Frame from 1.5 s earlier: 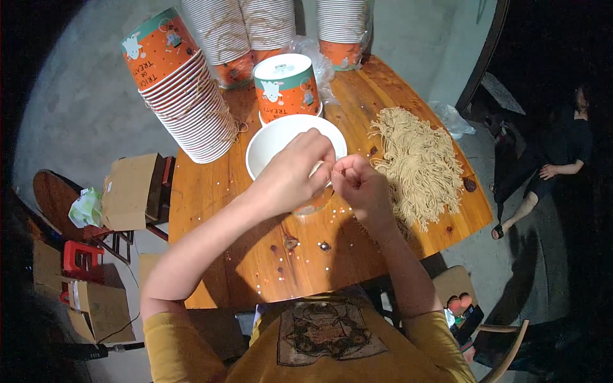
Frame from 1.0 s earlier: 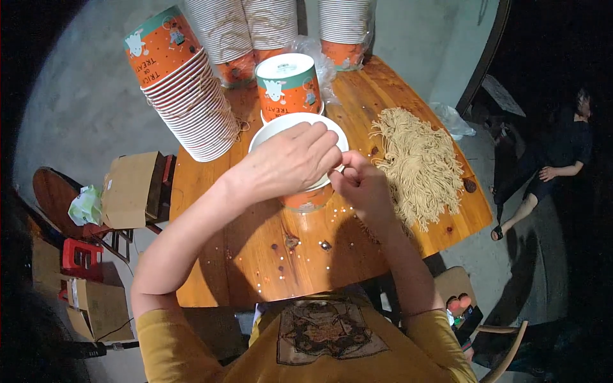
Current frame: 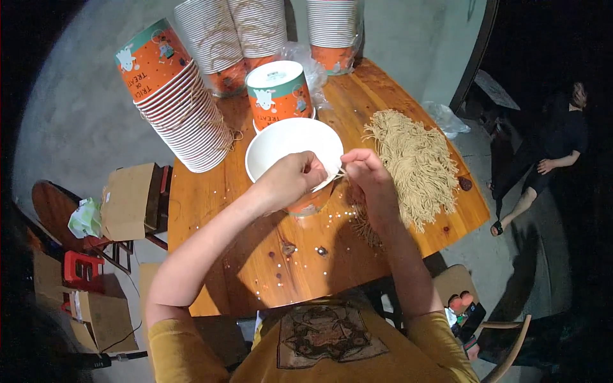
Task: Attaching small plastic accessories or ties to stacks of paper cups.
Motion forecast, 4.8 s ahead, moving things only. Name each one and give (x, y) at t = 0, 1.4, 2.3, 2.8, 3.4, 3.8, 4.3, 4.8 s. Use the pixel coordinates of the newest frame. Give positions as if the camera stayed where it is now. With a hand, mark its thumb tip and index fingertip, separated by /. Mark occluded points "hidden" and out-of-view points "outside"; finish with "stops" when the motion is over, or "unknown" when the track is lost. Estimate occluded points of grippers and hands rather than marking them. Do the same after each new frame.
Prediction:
orange paper bucket with white interior: (294, 162) (306, 169) stops
piece of tan twine: (339, 174) (325, 168) (332, 174) (334, 171) (337, 167) (342, 171) (345, 177) (343, 183)
left hand: (323, 174)/(317, 180) (318, 153)/(327, 161) (334, 171)/(333, 178) (337, 174)/(334, 175) (338, 177)/(340, 181) (337, 173)/(339, 177) (339, 173)/(343, 178) (343, 178)/(343, 178)
right hand: (347, 165)/(343, 161) (343, 176)/(344, 171) (333, 165)/(326, 159) (334, 153)/(327, 151) (341, 152)/(337, 151) (344, 192)/(348, 172) (354, 193)/(350, 178) (343, 193)/(348, 195)

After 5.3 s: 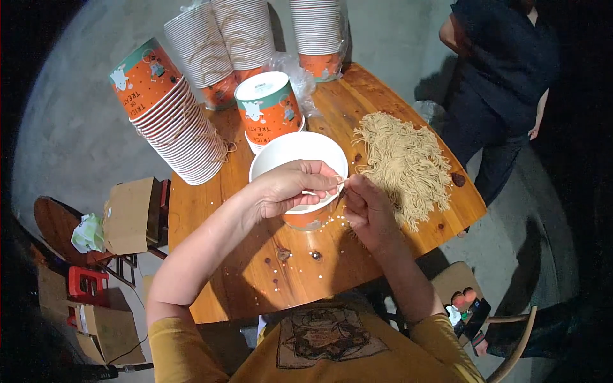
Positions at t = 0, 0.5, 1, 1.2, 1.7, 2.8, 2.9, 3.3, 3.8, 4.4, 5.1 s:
right hand: (355, 182)/(352, 188) (337, 206)/(340, 203) (350, 200)/(351, 198) (351, 198)/(351, 198) (353, 184)/(355, 168) (346, 183)/(347, 187) (341, 179)/(342, 181) (336, 161)/(335, 165) (344, 187)/(351, 191) (338, 194)/(340, 194) (348, 181)/(351, 181)

